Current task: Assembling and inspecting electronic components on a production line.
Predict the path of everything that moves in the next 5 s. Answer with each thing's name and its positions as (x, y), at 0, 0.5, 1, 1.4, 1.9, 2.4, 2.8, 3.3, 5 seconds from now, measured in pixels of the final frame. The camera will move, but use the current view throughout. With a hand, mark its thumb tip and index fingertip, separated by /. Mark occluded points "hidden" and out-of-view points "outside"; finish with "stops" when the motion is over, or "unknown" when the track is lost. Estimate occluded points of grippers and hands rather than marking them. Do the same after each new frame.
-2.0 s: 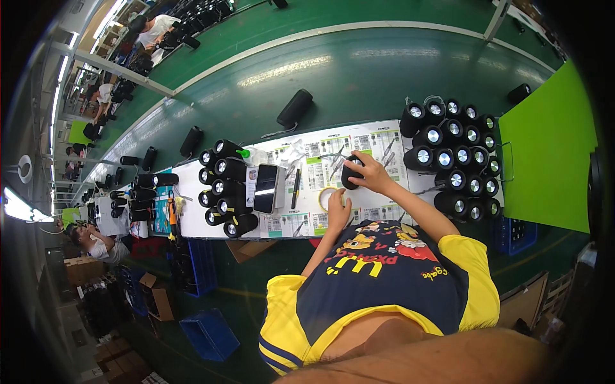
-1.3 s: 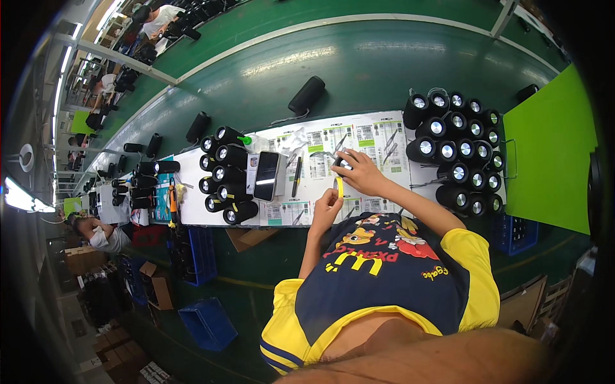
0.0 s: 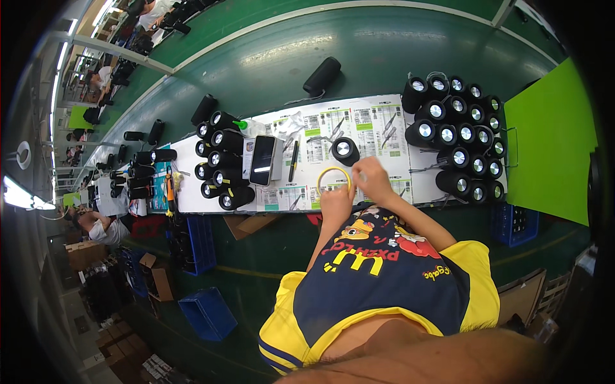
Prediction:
black cylindrical speaker: (345, 151) (345, 149) (345, 147) (345, 150) (337, 157) (176, 211) (215, 212) (221, 209) (211, 206)
roll of yellow tape: (334, 182) (307, 183) stops
black cylindrical speaker: (322, 76) (322, 76) (322, 76) (322, 76) (322, 76) (322, 76) (322, 76) (322, 76) (418, 168)
left hand: (354, 187)/(346, 195) (342, 176)/(321, 154) (347, 162)/(331, 140) (349, 165)/(332, 143) (328, 156)/(319, 147) (175, 213)/(172, 229) (218, 208)/(215, 221) (232, 209)/(217, 218) (277, 179)/(273, 173)
right hand: (355, 173)/(357, 171) (351, 164)/(348, 160) (348, 164)/(346, 153) (347, 164)/(344, 137) (363, 156)/(362, 140) (374, 166)/(372, 154) (381, 154)/(378, 144) (367, 142)/(365, 131) (471, 186)/(465, 93)

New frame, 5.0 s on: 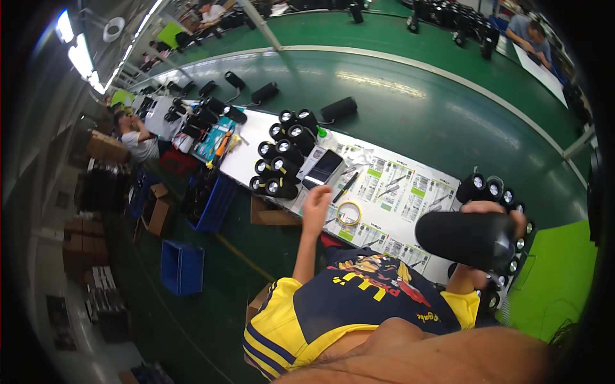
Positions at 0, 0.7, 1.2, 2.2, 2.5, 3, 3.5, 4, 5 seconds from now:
black cylindrical speaker: (465, 239) (406, 219) (357, 183) (367, 198) (364, 190) (361, 199) (357, 197) (372, 196) (346, 193)
left hand: (329, 195)/(328, 188) (408, 231)/(405, 179) (369, 191)/(354, 151) (347, 177)/(355, 157) (361, 188)/(363, 167) (324, 192)/(366, 179) (320, 175)/(362, 168) (348, 180)/(378, 180) (333, 214)/(348, 170)
right hand: (480, 277)/(510, 207) (422, 213)/(428, 199) (362, 218)/(368, 221) (373, 230)/(389, 204) (362, 228)/(386, 202) (386, 222)/(371, 208) (382, 226)/(374, 209) (370, 215)/(393, 187) (342, 231)/(370, 190)

